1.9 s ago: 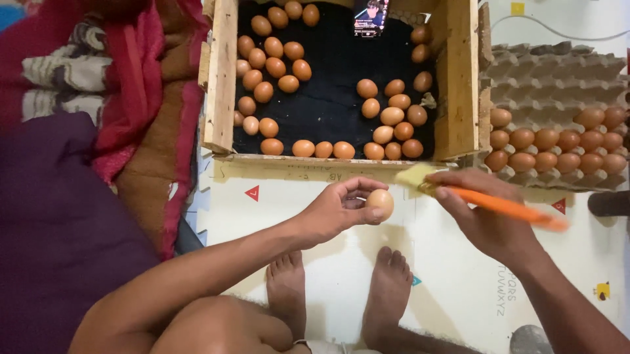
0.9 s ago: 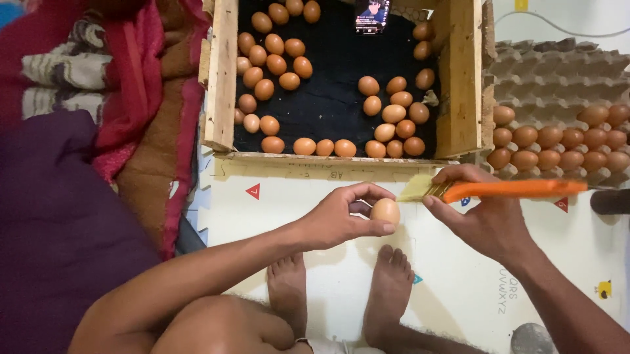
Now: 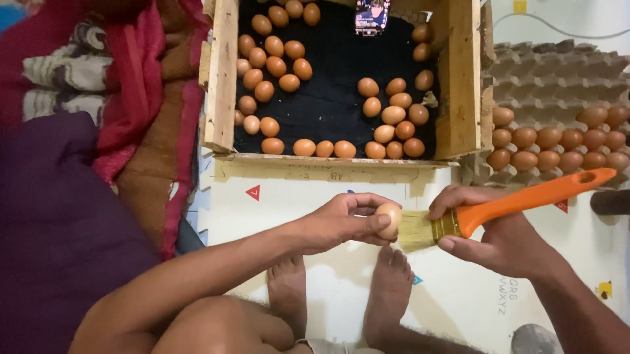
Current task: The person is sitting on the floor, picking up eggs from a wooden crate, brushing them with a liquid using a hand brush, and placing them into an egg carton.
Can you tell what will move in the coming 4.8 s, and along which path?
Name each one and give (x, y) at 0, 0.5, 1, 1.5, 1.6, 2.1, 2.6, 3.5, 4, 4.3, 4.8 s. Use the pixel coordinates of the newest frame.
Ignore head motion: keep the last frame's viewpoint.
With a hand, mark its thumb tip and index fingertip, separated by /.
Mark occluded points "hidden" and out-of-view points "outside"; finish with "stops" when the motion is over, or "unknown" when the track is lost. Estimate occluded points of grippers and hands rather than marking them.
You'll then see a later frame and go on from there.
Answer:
orange-handled brush: (502, 206) (504, 207) (511, 214) (511, 206) (513, 206) (511, 211) (511, 213) (503, 219) (501, 217) (504, 220) (507, 217)
right hand: (443, 245)/(438, 222) (438, 246)/(435, 223) (439, 244)/(437, 220) (438, 224)/(443, 200) (442, 235)/(439, 215) (442, 244)/(438, 223) (441, 242)/(437, 221) (431, 228)/(439, 202) (433, 226)/(441, 199) (435, 239)/(435, 218) (432, 240)/(431, 218)

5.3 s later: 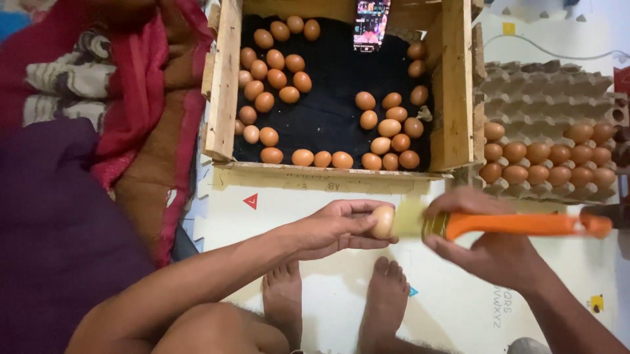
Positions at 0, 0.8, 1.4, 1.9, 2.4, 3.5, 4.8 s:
orange-handled brush: (500, 223) (496, 226) (491, 229) (488, 230) (484, 233) (581, 147) (518, 138)
pale tan egg: (383, 222) (381, 224) (383, 219) (380, 219) (379, 217) (536, 139) (502, 145)
left hand: (372, 220)/(392, 211) (376, 220)/(393, 212) (375, 226)/(394, 203) (374, 222)/(388, 208) (375, 221)/(392, 207) (374, 174)/(373, 139) (306, 75)/(312, 60)
right hand: (430, 241)/(432, 219) (430, 254)/(427, 229) (425, 245)/(425, 217) (424, 260)/(420, 230) (421, 259)/(418, 232) (546, 151)/(549, 139) (514, 159)/(509, 149)

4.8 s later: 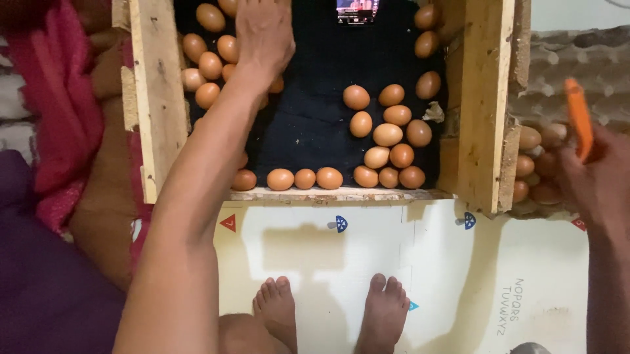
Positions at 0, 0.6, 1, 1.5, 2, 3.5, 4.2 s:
orange-handled brush: (580, 123) outside outside (563, 255) (457, 261) (468, 296) (468, 306)
pale tan egg: (554, 134) (583, 132) stops
brown egg: hidden hidden (272, 43) (332, 257) outside outside outside
left hand: (283, 15)/outside (282, 46)/(277, 30) (279, 38)/(284, 13) (335, 224)/(336, 201) (377, 315)/(380, 285) (364, 320)/(365, 276) (362, 313)/(367, 269)
right hand: (566, 152)/(562, 136) outside outside (492, 261)/(526, 242) (414, 281)/(421, 252) (401, 294)/(421, 273) (398, 296)/(421, 276)

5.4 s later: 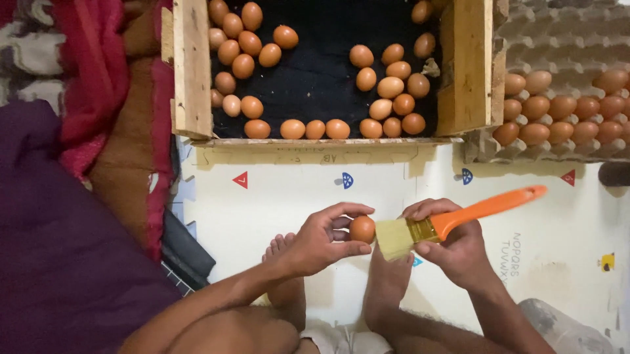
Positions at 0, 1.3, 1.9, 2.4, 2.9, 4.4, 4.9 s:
right hand: (405, 246)/(414, 222) (408, 234)/(424, 212) (410, 248)/(417, 224) (402, 241)/(415, 218) (405, 240)/(416, 218) (417, 239)/(418, 219) (414, 240)/(418, 218)

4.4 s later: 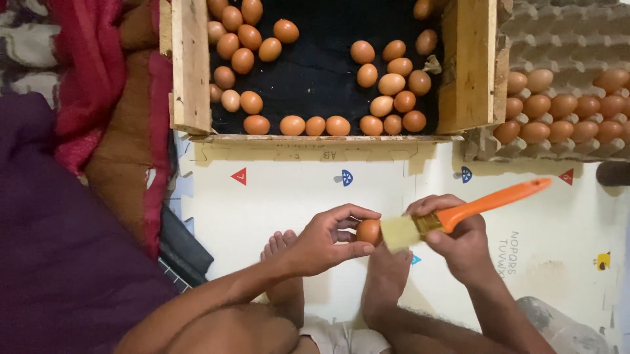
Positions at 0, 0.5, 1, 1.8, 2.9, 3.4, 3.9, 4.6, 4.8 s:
orange-handled brush: (465, 210) (464, 211) (462, 212) (467, 221) (470, 212) (467, 209) (466, 214) (469, 222) (471, 222)
right hand: (417, 237)/(419, 217) (414, 237)/(419, 216) (406, 233)/(415, 213) (408, 222)/(423, 203) (411, 231)/(421, 213) (419, 233)/(424, 218) (405, 226)/(418, 209) (407, 232)/(421, 216) (411, 228)/(424, 211)

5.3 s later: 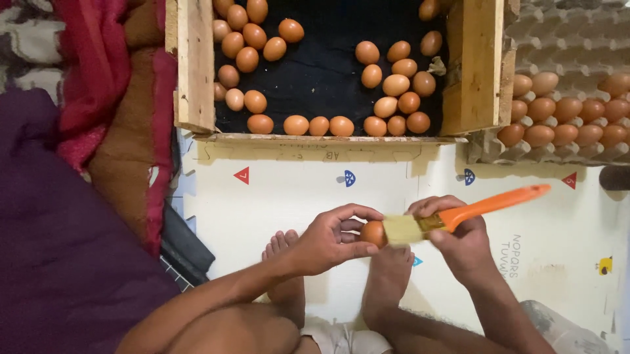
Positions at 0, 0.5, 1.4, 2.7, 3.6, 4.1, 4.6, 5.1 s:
left hand: (377, 253)/(379, 220) (374, 247)/(376, 213) (375, 240)/(375, 208) (376, 247)/(376, 213) stops
right hand: (425, 235)/(422, 217) (420, 233)/(421, 216) (415, 225)/(439, 192) (420, 226)/(429, 205) (415, 227)/(426, 206) (420, 229)/(426, 210) (416, 224)/(424, 206) (429, 225)/(429, 208)

